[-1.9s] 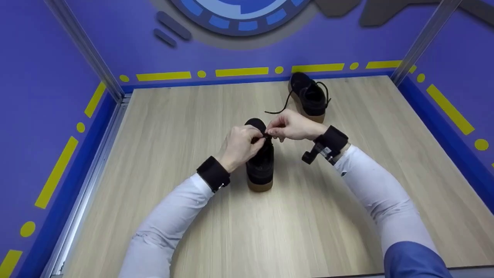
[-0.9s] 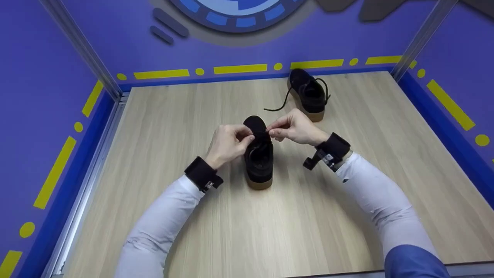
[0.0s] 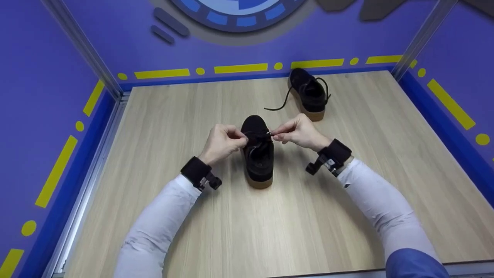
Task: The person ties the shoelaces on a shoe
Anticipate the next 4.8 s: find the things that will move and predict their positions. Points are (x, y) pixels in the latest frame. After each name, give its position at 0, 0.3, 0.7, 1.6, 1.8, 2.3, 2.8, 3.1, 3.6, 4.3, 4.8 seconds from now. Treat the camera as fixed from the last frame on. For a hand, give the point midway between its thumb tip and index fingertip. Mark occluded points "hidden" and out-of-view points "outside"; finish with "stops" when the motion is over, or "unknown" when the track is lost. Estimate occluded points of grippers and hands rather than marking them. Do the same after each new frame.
left hand: (248, 144) (246, 145) (245, 147) (250, 146) (251, 144) (252, 146) (250, 143) (251, 143) (263, 138) (265, 145) (263, 144)
right hand: (276, 139) (280, 141) (281, 144) (270, 136) (270, 138) (270, 138) (270, 138) (272, 138) (271, 140) (271, 139) (268, 133)

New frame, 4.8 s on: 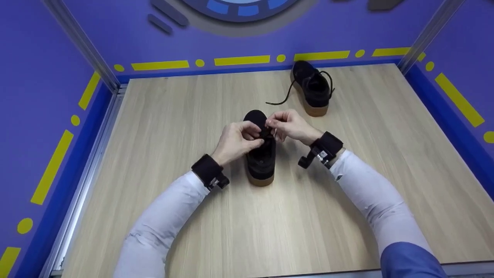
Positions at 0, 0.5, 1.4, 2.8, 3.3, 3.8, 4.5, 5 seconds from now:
black shoe with tan sole: (261, 151) (261, 151) (261, 151) (259, 149) (256, 140) (246, 124) (237, 105) (236, 101)
black shoelace: (266, 133) (265, 132) (262, 133) (262, 136) (255, 129) (246, 114) (237, 93) (235, 89)
left hand: (264, 140) (254, 140) (253, 137) (252, 144) (249, 138) (244, 123) (239, 108) (236, 104)
right hand: (270, 129) (280, 123) (280, 137) (278, 142) (265, 136) (254, 122) (246, 102) (243, 99)

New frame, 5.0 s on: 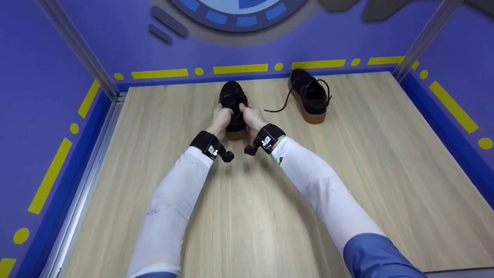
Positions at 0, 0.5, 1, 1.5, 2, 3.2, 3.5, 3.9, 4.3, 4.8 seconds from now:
black shoe with tan sole: (310, 96) (310, 96) (310, 96) (310, 96) (307, 93) (306, 96) (305, 99) (301, 107) (294, 112) (295, 116)
black shoelace: (306, 85) (306, 85) (306, 85) (306, 85) (296, 95) (305, 89) (306, 91) (302, 100) (297, 107) (298, 109)
left hand: (235, 112) (235, 110) (239, 108) (270, 137) (282, 141) (290, 121) (293, 119) (295, 116) (296, 116) (293, 119)
right hand: (242, 107) (242, 104) (254, 103) (288, 94) (310, 96) (314, 103) (313, 107) (308, 114) (302, 123) (297, 120)

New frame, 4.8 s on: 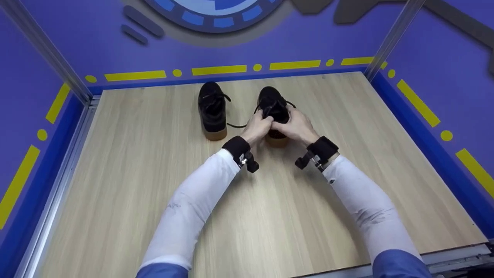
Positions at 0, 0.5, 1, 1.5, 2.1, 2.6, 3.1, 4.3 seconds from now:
black shoe with tan sole: (274, 115) (274, 119) (269, 131) (264, 144) (255, 156) stops
black shoelace: (272, 105) (271, 108) (269, 123) (263, 139) (254, 150) (252, 152) (254, 152) (244, 163)
left hand: (273, 119) (271, 120) (268, 131) (263, 147) (253, 159) (246, 149) (249, 133) (257, 113)
right hand: (277, 119) (280, 114) (278, 129) (272, 143) (264, 155) (263, 143) (262, 129) (264, 107)

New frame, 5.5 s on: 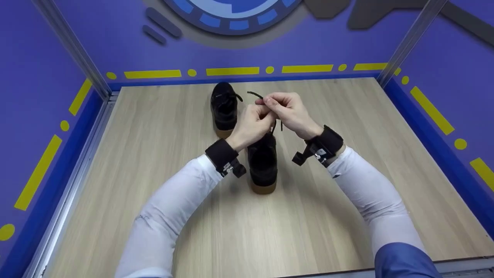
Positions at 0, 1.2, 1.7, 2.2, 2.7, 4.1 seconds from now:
left hand: (277, 122) (266, 116) (269, 117) (272, 118) (274, 117) (246, 103)
right hand: (264, 105) (274, 128) (269, 127) (266, 130) (277, 105) (293, 95)

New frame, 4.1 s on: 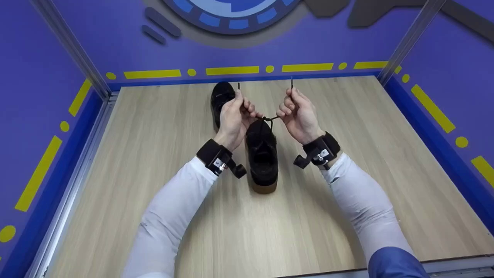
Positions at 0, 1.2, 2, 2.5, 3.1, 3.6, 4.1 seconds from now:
black shoelace: (268, 120) (265, 128) (263, 133) (262, 136) (263, 140) (262, 143) (262, 144)
left hand: (245, 102) (232, 106) (224, 110) (222, 112) (219, 119) (212, 127) (214, 120)
right hand: (293, 95) (304, 99) (310, 102) (314, 104) (317, 111) (316, 120) (319, 120)

